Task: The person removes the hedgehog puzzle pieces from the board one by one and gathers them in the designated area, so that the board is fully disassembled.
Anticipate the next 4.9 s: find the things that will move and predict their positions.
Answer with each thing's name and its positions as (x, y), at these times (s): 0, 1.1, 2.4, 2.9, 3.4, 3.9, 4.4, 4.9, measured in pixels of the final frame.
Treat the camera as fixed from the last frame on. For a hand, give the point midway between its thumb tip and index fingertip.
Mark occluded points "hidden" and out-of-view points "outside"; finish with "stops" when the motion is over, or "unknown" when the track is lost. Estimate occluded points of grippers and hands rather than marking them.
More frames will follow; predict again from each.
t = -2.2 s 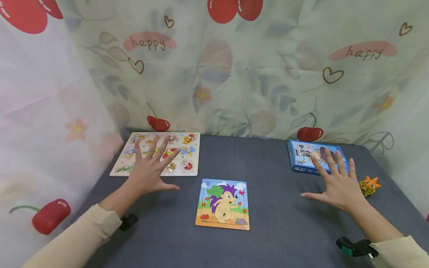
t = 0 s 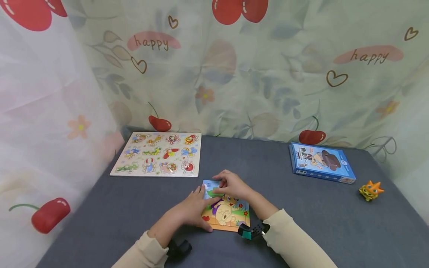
sky and green leaf corner puzzle piece: (213, 190) (213, 190) (210, 189) (221, 186) (237, 183) (251, 184) (259, 186) (263, 190)
right hand: (213, 183) (210, 187) (214, 182) (224, 178) (239, 176) (252, 176) (260, 178) (263, 180)

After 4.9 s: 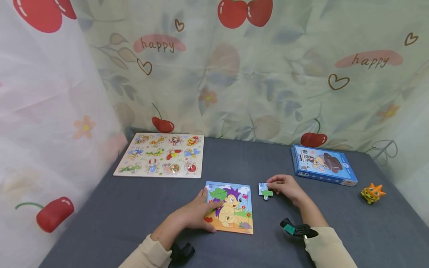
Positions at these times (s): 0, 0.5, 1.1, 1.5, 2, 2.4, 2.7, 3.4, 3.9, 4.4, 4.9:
right hand: (265, 182) (264, 184) (264, 184) (264, 185) (262, 183) (253, 181) (242, 181) (225, 186) (224, 187) (223, 188) (228, 184)

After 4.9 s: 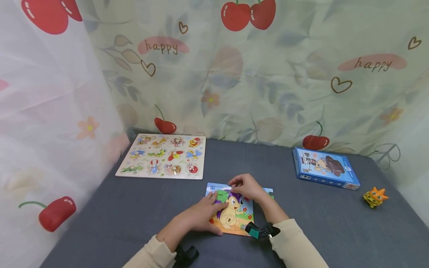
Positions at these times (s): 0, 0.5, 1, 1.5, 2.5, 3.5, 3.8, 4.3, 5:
green leaf and purple spikes puzzle piece: (229, 193) (228, 193) (229, 193) (239, 188) (276, 188) (287, 195) stops
right hand: (230, 186) (232, 187) (232, 186) (243, 181) (277, 180) (287, 187) (286, 188) stops

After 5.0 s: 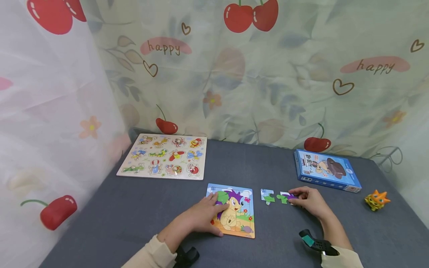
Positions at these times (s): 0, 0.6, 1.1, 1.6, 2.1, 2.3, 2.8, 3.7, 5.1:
sky and pink butterfly corner puzzle piece: (244, 197) (244, 197) (244, 197) (244, 197) (244, 197) (244, 196) (244, 197) (245, 195) (271, 191)
left hand: (227, 217) (236, 218) (239, 220) stops
right hand: (286, 193) (279, 190) (263, 187) (246, 188) (239, 191) (238, 191) (237, 192) (241, 190) (270, 183)

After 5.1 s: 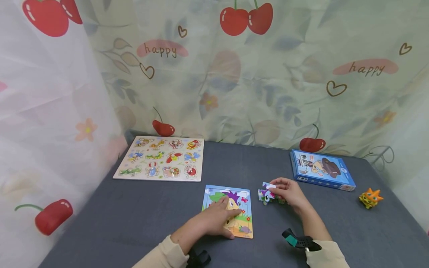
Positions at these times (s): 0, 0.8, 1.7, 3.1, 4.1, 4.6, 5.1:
sky and pink butterfly corner puzzle piece: (269, 191) (302, 193) (307, 199) stops
right hand: (268, 183) (298, 183) (304, 192) (304, 194) (276, 183) (250, 185) (224, 193)

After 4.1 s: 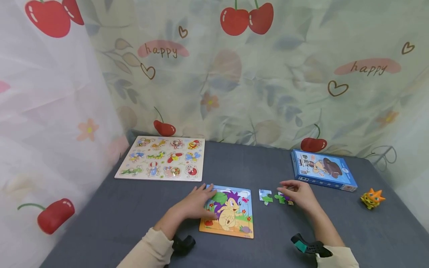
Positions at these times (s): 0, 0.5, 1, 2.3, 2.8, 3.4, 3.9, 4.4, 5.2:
red flower and purple spikes puzzle piece: (212, 207) (212, 207) (212, 207) (214, 206) (215, 207) (239, 207) (253, 210) (265, 212) (269, 214)
right hand: (277, 184) (250, 185) (225, 193) (219, 200) (219, 201) (239, 201) (255, 203) (267, 203) (270, 209)

